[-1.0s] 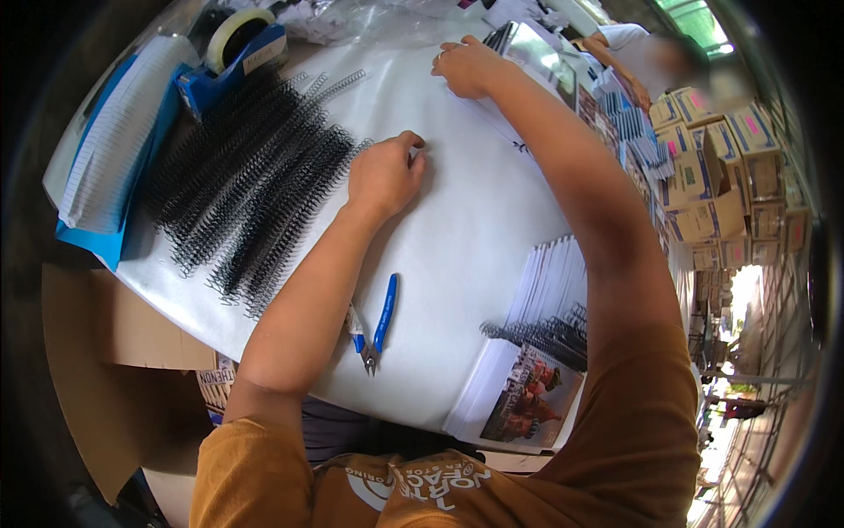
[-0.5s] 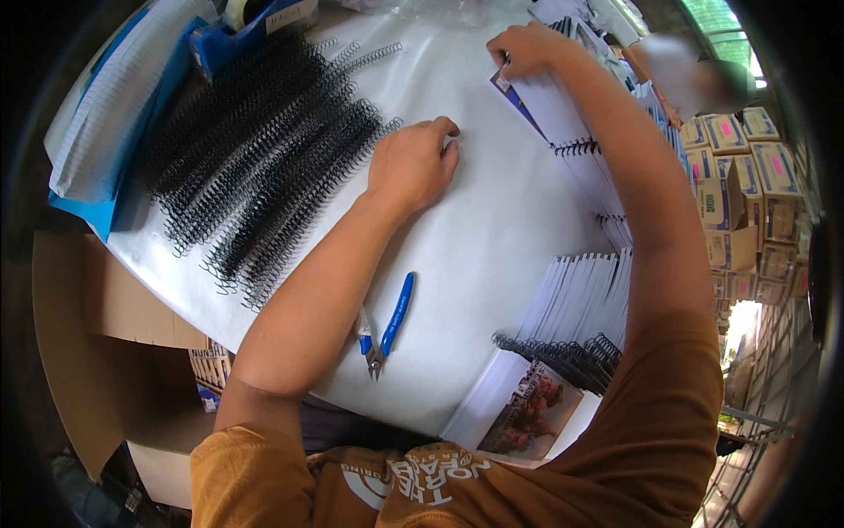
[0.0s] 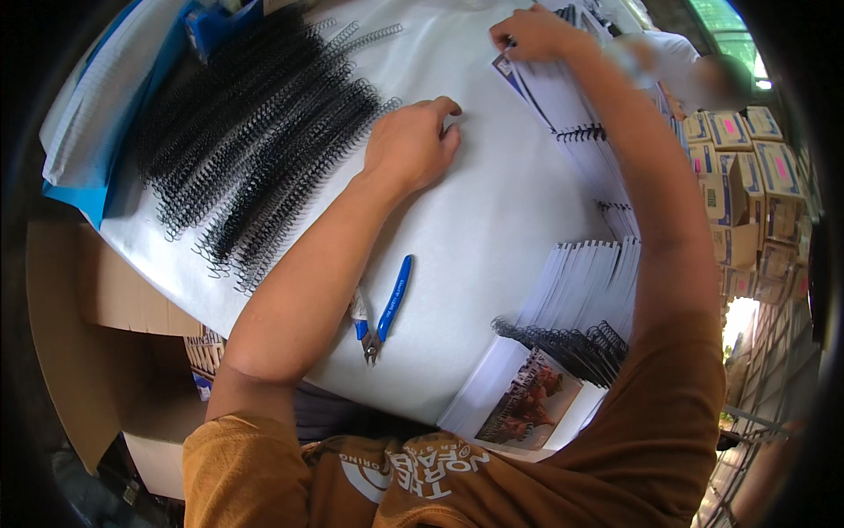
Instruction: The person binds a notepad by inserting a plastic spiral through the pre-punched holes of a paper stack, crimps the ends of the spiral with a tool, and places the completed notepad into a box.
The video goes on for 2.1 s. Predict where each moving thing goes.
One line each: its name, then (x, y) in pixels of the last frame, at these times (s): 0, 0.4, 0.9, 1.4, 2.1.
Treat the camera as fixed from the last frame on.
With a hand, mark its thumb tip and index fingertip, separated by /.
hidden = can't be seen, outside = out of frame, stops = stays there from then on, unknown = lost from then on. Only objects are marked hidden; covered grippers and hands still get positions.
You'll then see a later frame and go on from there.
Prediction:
stack of spiral-bound notepads: (557, 84) (573, 61) stops
left hand: (452, 130)/(452, 114) (476, 75)/(467, 61) (499, 69)/(486, 65) (512, 71)/(492, 67) (497, 54)/(485, 55)
right hand: (512, 60)/(511, 50) (507, 69)/(496, 53) (522, 90)/(501, 54) (528, 81)/(510, 51) (513, 67)/(498, 43)

